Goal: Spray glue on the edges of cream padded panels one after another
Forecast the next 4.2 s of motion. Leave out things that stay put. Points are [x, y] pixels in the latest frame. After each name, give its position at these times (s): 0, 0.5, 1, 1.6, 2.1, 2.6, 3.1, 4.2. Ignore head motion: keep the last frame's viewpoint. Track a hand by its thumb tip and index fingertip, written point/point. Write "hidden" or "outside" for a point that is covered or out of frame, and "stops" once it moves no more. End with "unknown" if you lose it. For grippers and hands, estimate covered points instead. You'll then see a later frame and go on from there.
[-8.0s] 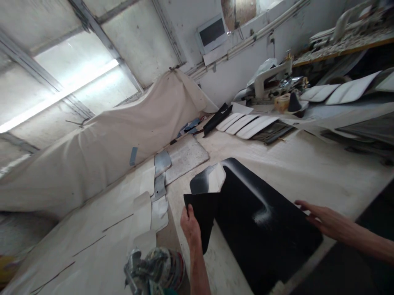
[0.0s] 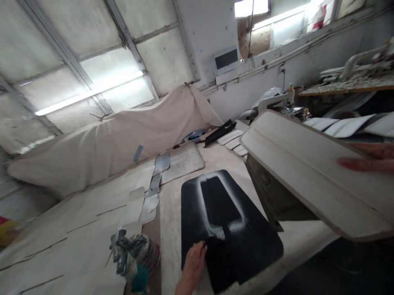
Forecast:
black masking sheet with cutout: [231, 242] [178, 194] [171, 174] [172, 176] [172, 176] [172, 176] [172, 177] [220, 236]
cream padded panel: hidden hidden [212, 207] [216, 201] [221, 203] [221, 203] [219, 200] [217, 201]
left hand: [204, 249]/[207, 246] [154, 181]/[155, 185] [149, 157]/[151, 160] [149, 160]/[151, 163] [152, 161]/[153, 164] [151, 161]/[153, 164] [150, 162]/[153, 165] [224, 266]/[227, 256]

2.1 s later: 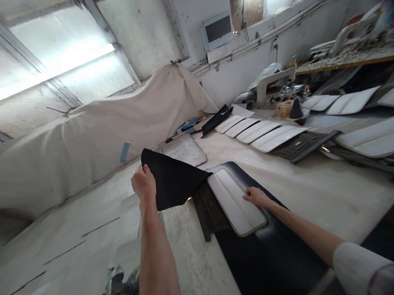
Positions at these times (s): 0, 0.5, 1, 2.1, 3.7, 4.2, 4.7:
black masking sheet with cutout: [175, 180] [176, 181] [175, 182] [246, 244] hidden [255, 258] [254, 252]
left hand: [145, 166]/[148, 169] [144, 166]/[147, 169] [142, 168]/[147, 171] [268, 294]/[269, 278] unknown
right hand: [243, 196]/[247, 196] [245, 195]/[243, 191] [226, 202]/[225, 198] [225, 206]/[225, 204] [234, 219]/[226, 205] [243, 220]/[235, 210] [296, 222]/[291, 216]

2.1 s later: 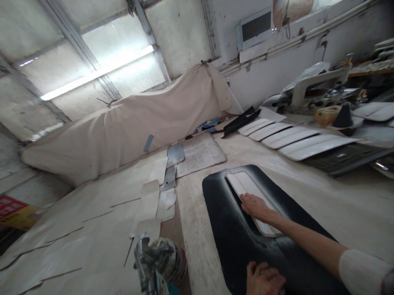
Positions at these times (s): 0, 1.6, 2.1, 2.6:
black masking sheet with cutout: [262, 246] hidden [271, 260] [271, 254]
right hand: [243, 204]/[243, 201] [252, 218]/[244, 203] [262, 221]/[255, 209] [328, 236]/[321, 229]

